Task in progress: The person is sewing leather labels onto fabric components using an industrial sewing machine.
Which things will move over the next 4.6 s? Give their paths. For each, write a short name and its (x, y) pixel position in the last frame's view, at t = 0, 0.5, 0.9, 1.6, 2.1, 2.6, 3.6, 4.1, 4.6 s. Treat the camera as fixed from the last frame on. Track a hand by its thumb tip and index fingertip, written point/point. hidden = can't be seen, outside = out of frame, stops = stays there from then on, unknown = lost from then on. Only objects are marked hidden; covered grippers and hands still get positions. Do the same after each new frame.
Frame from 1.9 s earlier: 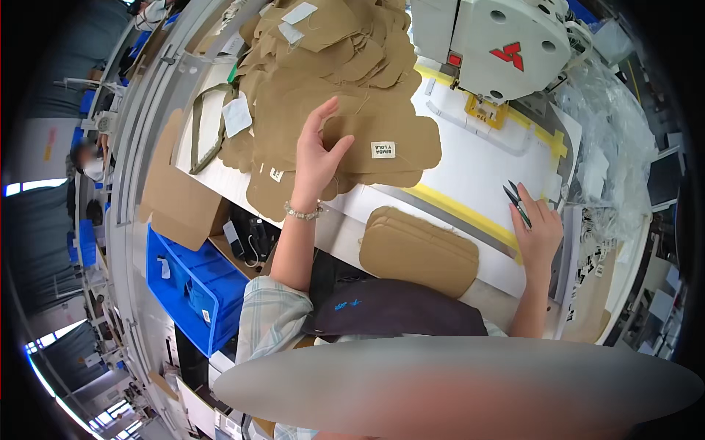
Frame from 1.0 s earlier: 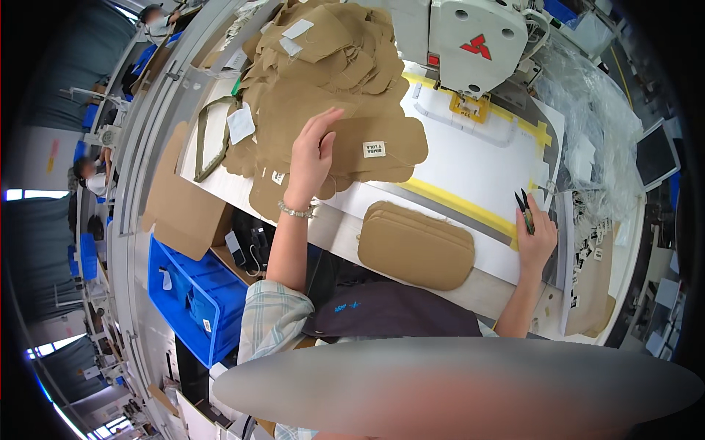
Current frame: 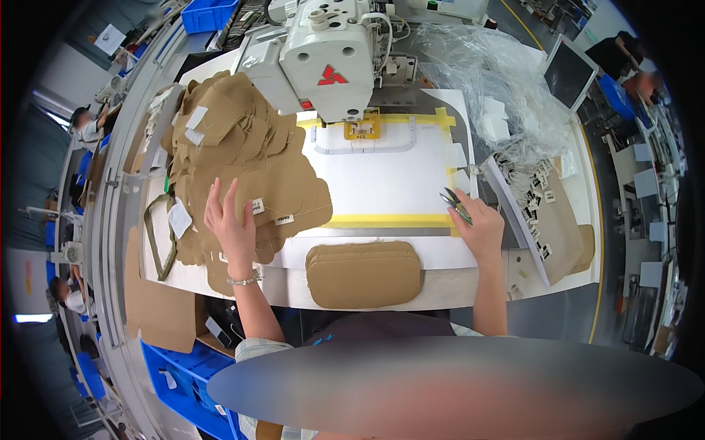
green-black thread snips: (457, 206) (503, 195) (497, 210) stops
small translucent white backing sheet: hidden hidden hidden (517, 131) (375, 158) stops
left hand: (245, 202)/(233, 180) (328, 177)/(331, 155) (376, 168)/(387, 151) (365, 171)/(375, 155) (369, 162)/(368, 159) (366, 163)/(363, 168) (360, 161)/(361, 155) (358, 159)/(352, 150) (362, 164)/(356, 155)
right hand: (452, 213)/(455, 192) (498, 192)/(501, 176) (506, 129)/(507, 129) (518, 128)/(519, 126) (385, 162)/(390, 161) (385, 162)/(382, 159) (376, 165)/(377, 168) (418, 126)/(417, 126) (411, 151)/(421, 138)

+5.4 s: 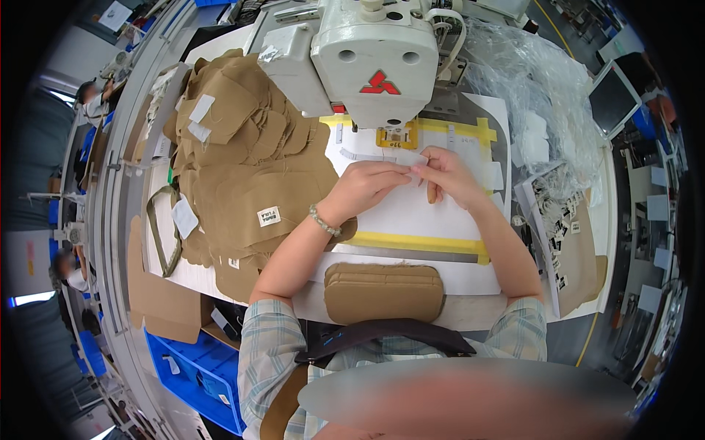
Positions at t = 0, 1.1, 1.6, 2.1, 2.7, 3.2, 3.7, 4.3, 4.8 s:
small translucent white backing sheet: (409, 165) (396, 141) (397, 139) stops
left hand: (398, 184)/(407, 180) (395, 186)/(401, 152) (402, 185)/(395, 148) (409, 188)/(396, 150) (412, 195)/(396, 149) (412, 195)/(396, 149) (412, 196)/(396, 150) (415, 193)/(398, 149) (416, 193)/(401, 148)
right hand: (412, 170)/(413, 174) (420, 176)/(416, 155) (423, 172)/(420, 151) (419, 171)/(419, 150) (421, 172)/(417, 151) (421, 172)/(413, 151) (421, 174)/(411, 152) (424, 174)/(412, 152) (421, 170)/(421, 148)

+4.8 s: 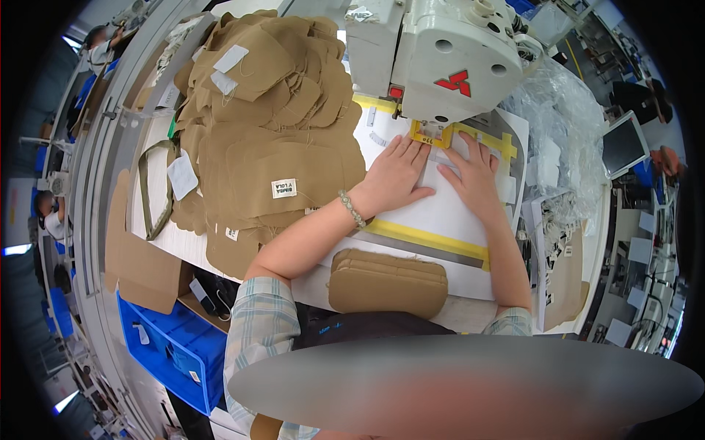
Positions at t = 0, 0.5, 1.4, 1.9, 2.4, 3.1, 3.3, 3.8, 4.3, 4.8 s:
stack of tan fabric panels: (388, 283) (388, 283) (395, 291) (419, 238) stops
left hand: (432, 191)/(426, 145) (417, 192)/(423, 149) (384, 286)/(386, 267) (419, 228)/(430, 209) (449, 243)/(454, 233) (447, 245)/(448, 239) (455, 264)/(447, 251) (454, 257)/(441, 246) (450, 257)/(441, 244) (454, 286)/(444, 277)
right hand: (440, 170)/(444, 149) (462, 189)/(465, 158) (422, 295)/(429, 271) (451, 239)/(467, 211) (494, 240)/(489, 234) (476, 257)/(468, 249) (468, 262)/(463, 249) (460, 263)/(455, 253) (468, 263)/(465, 250) (433, 272)/(482, 247)

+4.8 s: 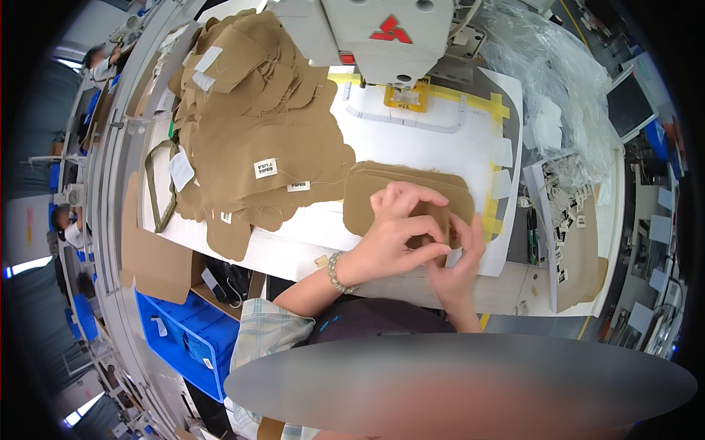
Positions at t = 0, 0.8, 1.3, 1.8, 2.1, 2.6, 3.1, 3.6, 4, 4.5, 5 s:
plain tan fabric panel: (402, 211) (437, 218) (425, 186) (404, 117) (406, 101) (403, 106) (404, 108) (405, 102) stops
left hand: (444, 257)/(431, 247) (394, 229)/(412, 173) (375, 182)/(387, 173) (356, 116)/(365, 108) (356, 88)/(357, 84) (349, 97)/(347, 93) (349, 98)/(349, 94) (355, 133)/(366, 105) (355, 133)/(360, 104) (360, 139)/(359, 107) (365, 141)/(360, 110)
right hand: (424, 243)/(472, 212) (478, 233)/(480, 215) (480, 203)/(474, 185) (451, 124)/(441, 114) (452, 107)/(446, 95) (451, 113)/(445, 102) (449, 117)/(446, 105) (452, 141)/(455, 115) (454, 147)/(456, 123) (454, 148)/(455, 125) (454, 152)/(453, 130)

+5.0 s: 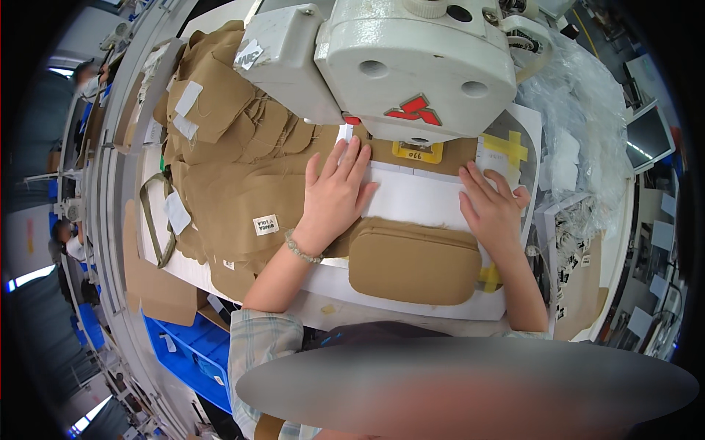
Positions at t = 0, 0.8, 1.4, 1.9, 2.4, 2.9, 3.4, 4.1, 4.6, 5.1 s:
right hand: (465, 195)/(465, 172) (466, 195)/(465, 173) (465, 196)/(466, 171) (466, 194)/(466, 170) (467, 196)/(466, 171) (467, 196)/(466, 171) (468, 195)/(466, 171) (517, 185)/(515, 170) (581, 253)/(588, 243) (578, 269)/(591, 257)

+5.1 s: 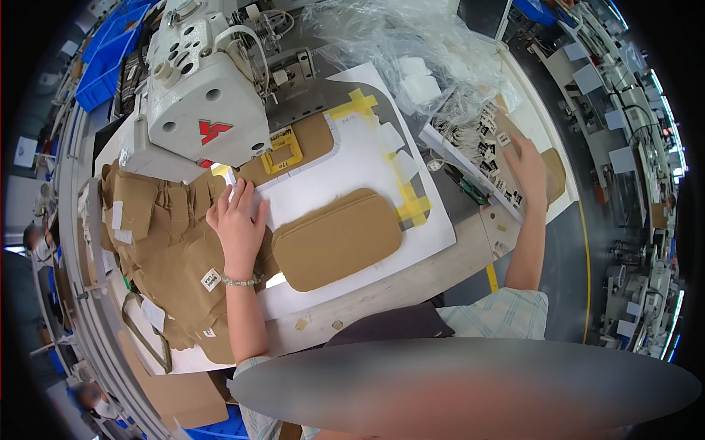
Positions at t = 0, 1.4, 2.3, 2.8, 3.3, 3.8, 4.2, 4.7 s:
small white brand label: (503, 139) (314, 191) (286, 162) (284, 160) stops
right hand: (508, 153)/(512, 135) (313, 204)/(312, 196) (299, 167)/(295, 166) (293, 159)/(293, 158) (309, 162)/(303, 156) (310, 161)/(295, 158) (313, 159)/(291, 159) (314, 155)/(290, 157)

